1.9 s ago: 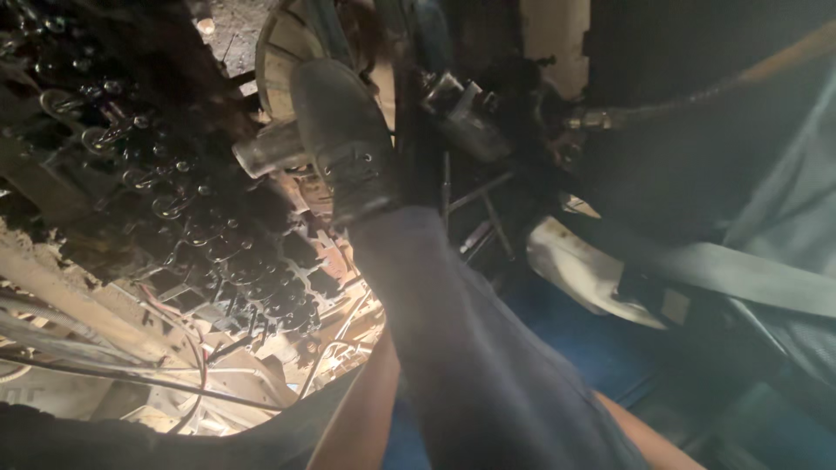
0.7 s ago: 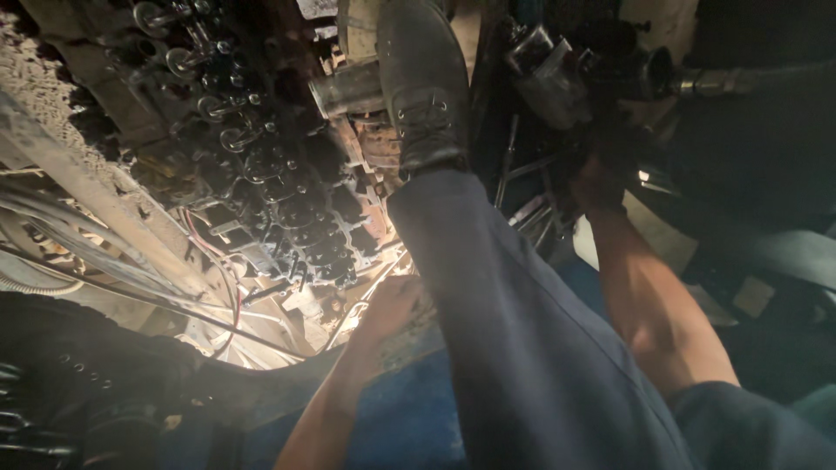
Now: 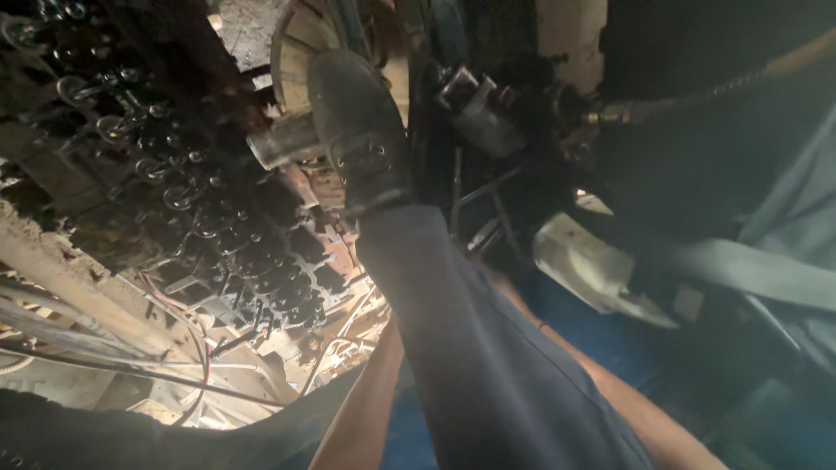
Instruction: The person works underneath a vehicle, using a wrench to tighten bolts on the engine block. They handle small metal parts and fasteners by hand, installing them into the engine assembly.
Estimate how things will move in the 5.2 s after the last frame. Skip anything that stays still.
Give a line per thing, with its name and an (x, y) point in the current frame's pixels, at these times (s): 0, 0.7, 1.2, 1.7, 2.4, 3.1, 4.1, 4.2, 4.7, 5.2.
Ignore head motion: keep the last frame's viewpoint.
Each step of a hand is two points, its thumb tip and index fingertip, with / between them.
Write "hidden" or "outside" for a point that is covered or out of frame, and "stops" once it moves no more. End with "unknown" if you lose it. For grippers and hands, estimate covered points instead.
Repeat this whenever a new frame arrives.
pneumatic impact wrench: (507, 111) (507, 111) (507, 111) (507, 111) (507, 111) (507, 111) (537, 104) (539, 101) (549, 7) outside
left hand: (452, 265)/(448, 248) (444, 317)/(443, 297) (431, 304)/(426, 281) (402, 322)/(404, 307) (386, 319)/(391, 308) (376, 314)/(390, 311) (355, 302)/(366, 309) (357, 301)/(369, 312) (350, 296)/(360, 313) (348, 295)/(359, 311)
right hand: (497, 248)/(500, 235) (564, 123)/(575, 117) (552, 174)/(560, 163) (579, 132)/(592, 124) (550, 132)/(563, 124) (529, 195)/(530, 188) (585, 80)/(577, 75) (595, 66)/(593, 63) outside outside

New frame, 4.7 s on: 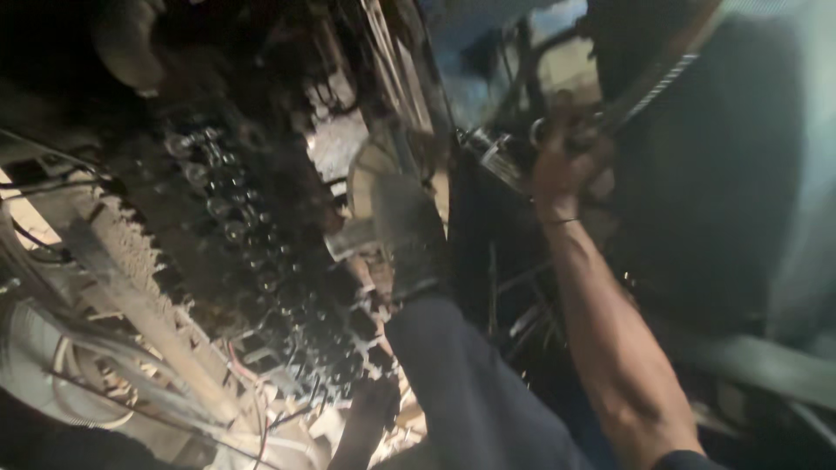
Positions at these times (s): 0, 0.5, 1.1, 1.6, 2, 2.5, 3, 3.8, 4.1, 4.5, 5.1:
pneumatic impact wrench: (520, 159) (510, 122) (510, 157) (464, 213) stops
handful of dark bolts: hidden hidden (378, 387) (371, 405) outside hidden hidden hidden hidden hidden hidden
left hand: (390, 374)/(398, 392) (388, 373)/(397, 389) (376, 368)/(387, 387) (366, 371)/(376, 381) outside unknown
right hand: (564, 105)/(562, 122) (556, 78)/(554, 84) (579, 140)/(574, 140) (526, 230)/(524, 228) (544, 219)/(536, 210) unknown

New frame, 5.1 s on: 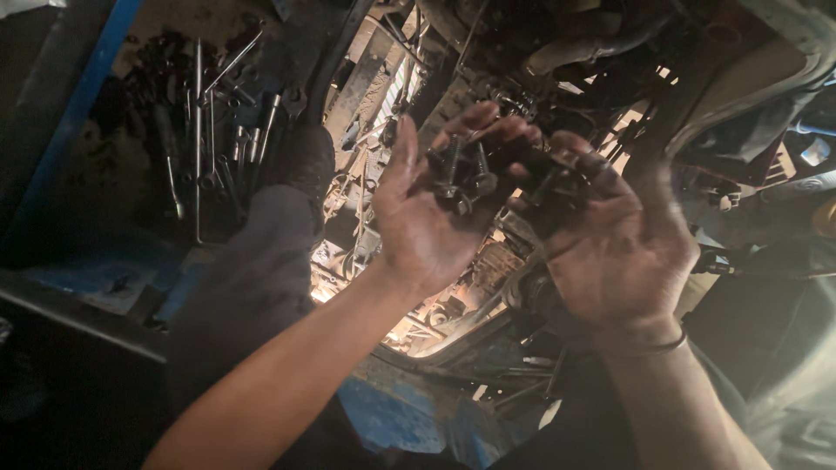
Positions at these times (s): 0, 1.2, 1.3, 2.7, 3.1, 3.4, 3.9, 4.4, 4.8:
handful of dark bolts: (462, 176) (485, 225) (485, 225) hidden hidden hidden (425, 151) (524, 148) (486, 105)
dark flanged bolt: (545, 184) (490, 203) (489, 198) hidden hidden hidden hidden hidden hidden
left hand: (394, 118)/(486, 117) (455, 162)/(529, 171) (458, 164)/(521, 170) unknown
right hand: (665, 162)/(564, 140) (494, 203)/(494, 184) (496, 202)/(497, 184) (647, 354)/(635, 347) (603, 445)/(597, 431) (576, 441)/(579, 421) (559, 433)/(551, 413) (566, 365)/(570, 356) (576, 224)/(578, 219)

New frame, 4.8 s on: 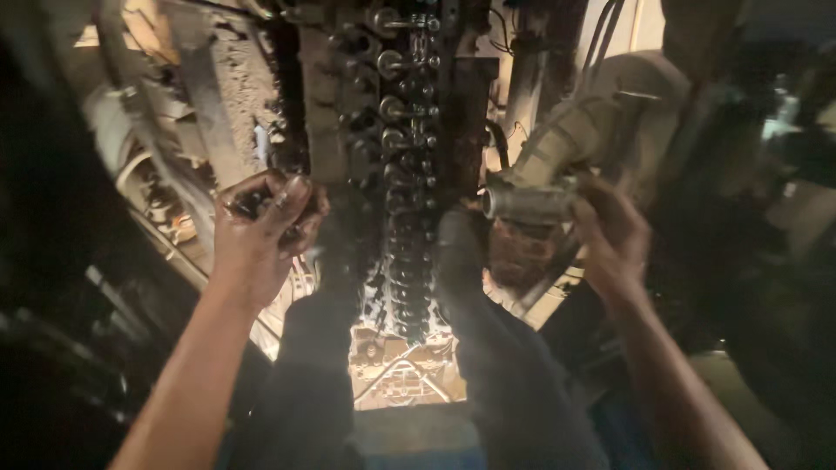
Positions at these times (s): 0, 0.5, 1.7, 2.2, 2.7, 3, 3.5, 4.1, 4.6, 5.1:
handful of dark bolts: (268, 209) (261, 78) (339, 107) (330, 126) (328, 132) (324, 129) (319, 124) (319, 103) (311, 102) (310, 103)
dark flanged bolt: hidden hidden (401, 113) (394, 136) (389, 141) (426, 115) (455, 18) hidden hidden hidden
dark flanged bolt: hidden hidden (381, 109) (369, 117) (365, 121) (358, 110) (343, 106) (351, 81) (344, 79) (342, 82)
left hand: (300, 189)/(294, 206) (278, 69)/(274, 89) (367, 103)/(374, 101) (350, 107)/(357, 107) (344, 110)/(350, 110) (334, 105)/(343, 105) (322, 103)/(328, 106) (332, 81)/(341, 82) stops
right hand: (581, 206)/(583, 188) (499, 137)/(502, 118) (394, 129)/(390, 83) (402, 143)/(380, 114) (396, 142)/(377, 113) (429, 114)/(422, 94) (456, 25)/(456, 9) (453, 24)/(454, 11) (455, 25)/(460, 19) (459, 24)/(460, 12)

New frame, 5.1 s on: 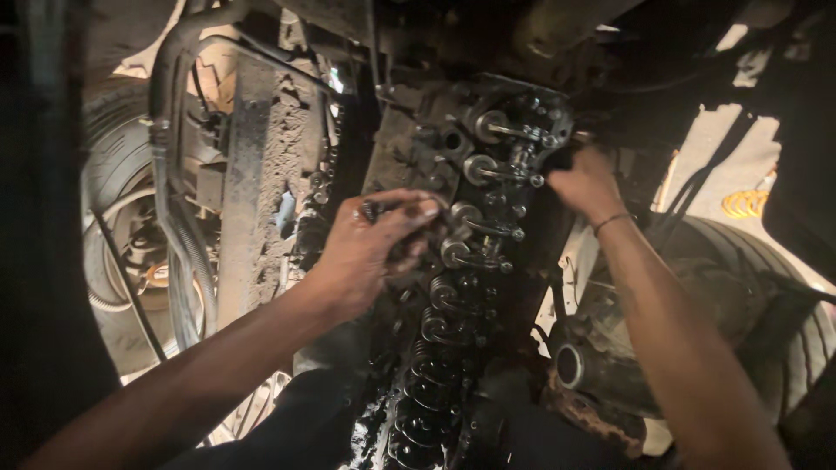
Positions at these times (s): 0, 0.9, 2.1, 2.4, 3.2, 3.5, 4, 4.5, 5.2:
handful of dark bolts: (389, 231) (386, 235) (389, 235) (391, 237) (392, 240) (393, 241) (399, 248) (470, 269) (417, 313)
dark flanged bolt: (447, 217) (445, 223) (438, 221) (440, 223) (439, 225) (441, 225) (444, 234) (527, 262) (528, 241)
left hand: (428, 209)/(436, 210) (420, 214)/(432, 213) (422, 213)/(428, 213) (422, 216)/(430, 217) (421, 216)/(425, 220) (421, 219)/(429, 220) (432, 225)/(437, 226) (493, 249)/(504, 247) (446, 279)/(456, 285)
right hand: (556, 176)/(556, 164) (553, 173)/(561, 162) (554, 177)/(555, 170) (555, 177)/(557, 170) (555, 173)/(561, 166) (553, 173)/(557, 164) (555, 176)/(554, 170) (538, 293)/(539, 260) (529, 267)/(537, 253)

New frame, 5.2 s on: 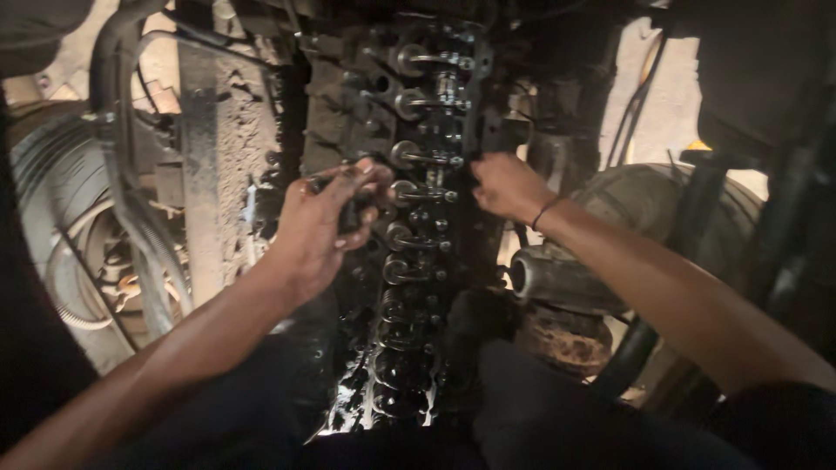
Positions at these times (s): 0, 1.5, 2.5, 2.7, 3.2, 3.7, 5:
handful of dark bolts: (345, 209) (342, 196) (346, 190) (348, 194) (353, 194) (370, 195) (379, 209)
left hand: (365, 170)/(380, 179) (359, 155)/(374, 167) (362, 148)/(376, 165) (362, 149)/(380, 165) (372, 150)/(387, 166) (347, 128)/(408, 173) (366, 151)/(416, 196)
right hand: (477, 194)/(483, 180) (476, 191)/(485, 186) (473, 196)/(488, 189) (475, 198)/(486, 191) (472, 198)/(488, 193) (469, 193)/(483, 186) (465, 277)/(469, 250)

